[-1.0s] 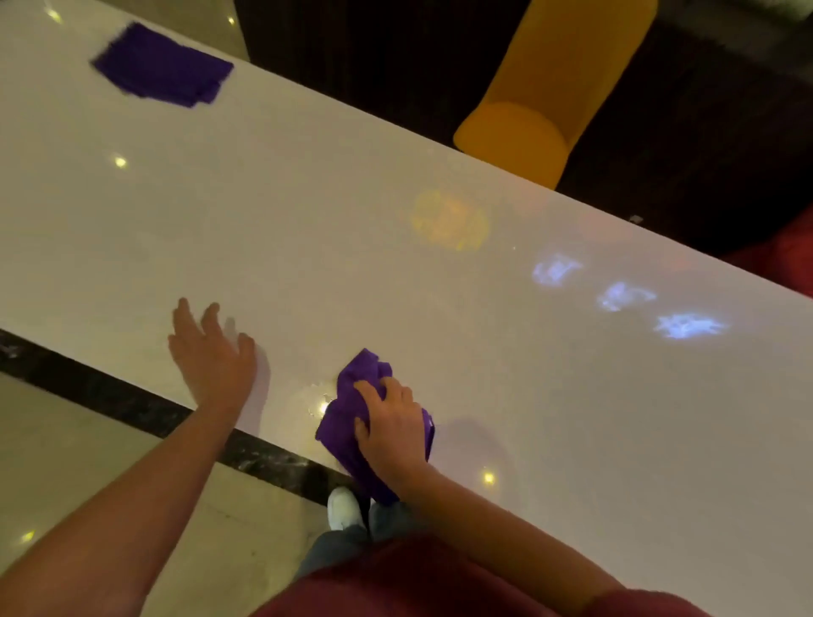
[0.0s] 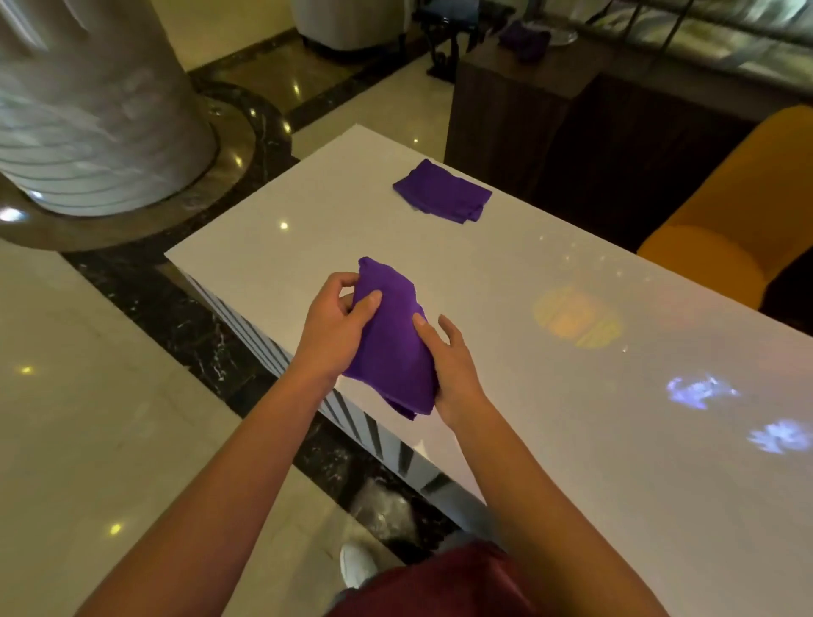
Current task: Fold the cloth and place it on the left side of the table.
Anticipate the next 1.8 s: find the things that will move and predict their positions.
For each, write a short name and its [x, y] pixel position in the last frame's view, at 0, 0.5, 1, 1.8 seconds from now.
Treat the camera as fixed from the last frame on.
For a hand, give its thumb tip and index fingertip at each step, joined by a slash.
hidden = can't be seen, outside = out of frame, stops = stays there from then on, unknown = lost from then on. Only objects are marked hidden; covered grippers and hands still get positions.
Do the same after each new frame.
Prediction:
purple cloth: [390, 338] [321, 244] [345, 207] [368, 146]
left hand: [376, 286]/[368, 274] [293, 196]/[318, 191] [331, 192]/[342, 172] [354, 142]/[365, 126]
right hand: [411, 315]/[433, 315] [350, 229]/[361, 231] [362, 207]/[376, 200] [375, 155]/[394, 137]

